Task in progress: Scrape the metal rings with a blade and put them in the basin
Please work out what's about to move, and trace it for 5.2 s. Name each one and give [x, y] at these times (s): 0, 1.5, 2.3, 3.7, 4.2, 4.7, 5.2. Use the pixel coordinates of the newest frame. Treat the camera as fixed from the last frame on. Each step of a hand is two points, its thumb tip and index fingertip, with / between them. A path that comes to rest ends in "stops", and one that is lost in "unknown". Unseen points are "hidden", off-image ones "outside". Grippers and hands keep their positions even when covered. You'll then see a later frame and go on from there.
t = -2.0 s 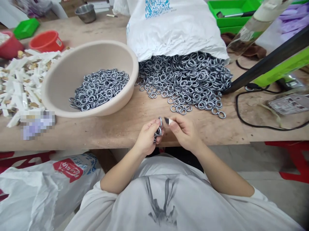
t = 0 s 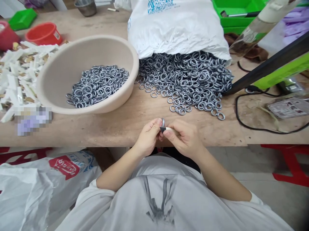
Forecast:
small blade with pale handle: [165, 129] [162, 130] [184, 107] [167, 115] [164, 125] [166, 122] [176, 122]
bunch of metal rings: [163, 123] [159, 125] [161, 131] [160, 125] stops
left hand: [165, 118]/[161, 130] [162, 122]/[157, 132] [163, 126]/[166, 123] [163, 121]/[162, 129] [161, 119]/[157, 129] [162, 121]/[158, 131] [162, 122]/[164, 123]
right hand: [165, 131]/[167, 137] [160, 132]/[167, 139] [180, 109]/[183, 108] [162, 119]/[162, 119] [163, 127]/[167, 134] [166, 121]/[173, 130] [164, 122]/[165, 122]

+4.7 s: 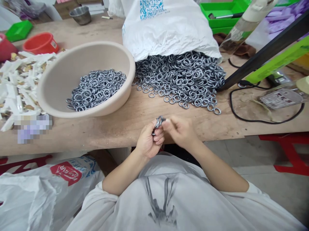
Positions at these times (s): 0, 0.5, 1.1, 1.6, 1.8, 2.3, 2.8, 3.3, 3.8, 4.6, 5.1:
small blade with pale handle: [165, 119] [174, 118] [166, 122] [167, 123] [167, 120] [172, 117] [172, 117] [167, 129] [167, 129] [168, 130] [175, 118]
bunch of metal rings: [158, 123] [158, 124] [157, 126] [159, 125] [160, 127] [161, 124] [160, 124] [159, 123] [159, 124] [162, 123] [163, 126]
left hand: [160, 118]/[158, 129] [160, 119]/[163, 121] [155, 118]/[158, 131] [159, 121]/[161, 131] [161, 122]/[162, 133] [160, 121]/[162, 130] [162, 122]/[161, 122] [160, 121]/[157, 122] [159, 121]/[155, 125] [162, 124]/[155, 126] [165, 125]/[159, 127]
right hand: [165, 119]/[172, 127] [162, 120]/[164, 119] [157, 127]/[156, 120] [157, 128]/[158, 125] [158, 125]/[160, 125] [162, 122]/[162, 118] [163, 119]/[161, 119] [161, 131]/[167, 137] [160, 130]/[165, 136] [161, 132]/[162, 136] [167, 121]/[167, 121]

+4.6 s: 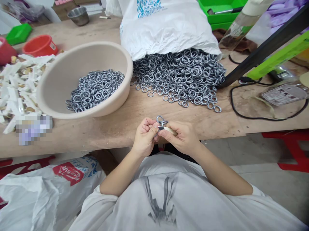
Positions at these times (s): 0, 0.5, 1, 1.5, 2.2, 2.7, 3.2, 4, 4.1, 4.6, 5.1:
small blade with pale handle: [167, 129] [173, 117] [171, 119] [172, 119] [163, 129] [164, 131] [176, 98] [172, 114] [167, 118] [161, 125] [164, 98]
bunch of metal rings: [161, 123] [162, 126] [163, 128] [160, 126] [159, 130] [159, 132] hidden hidden hidden hidden hidden
metal ring: hidden hidden hidden hidden hidden hidden hidden [160, 119] [160, 119] [158, 121] [151, 124]
left hand: [160, 123]/[154, 126] [163, 124]/[158, 126] [163, 123]/[158, 122] [159, 119]/[158, 125] [158, 120]/[157, 128] [162, 124]/[161, 131] unknown
right hand: [160, 132]/[162, 135] [165, 120]/[166, 120] [159, 123]/[163, 121] [158, 123]/[159, 120] [160, 131]/[171, 137] [162, 128]/[175, 135] [169, 102]/[172, 100] [160, 118]/[165, 124] [159, 120]/[164, 121] [156, 129]/[165, 134] [163, 101]/[166, 99]

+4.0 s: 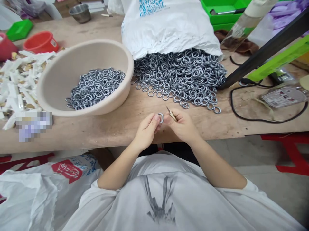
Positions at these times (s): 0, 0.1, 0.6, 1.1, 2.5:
small blade with pale handle: [171, 114] [167, 117] [160, 125] [164, 97] [157, 125]
metal ring: [160, 118] [160, 119] [158, 120] [151, 123] [155, 121]
left hand: [162, 115]/[160, 126] [161, 115]/[159, 126] [161, 118]/[155, 126] [154, 122]/[155, 121] [156, 115]/[153, 127]
right hand: [160, 117]/[165, 123] [159, 120]/[164, 121] [155, 128]/[164, 134] [163, 100]/[166, 99] [153, 128]/[163, 134]

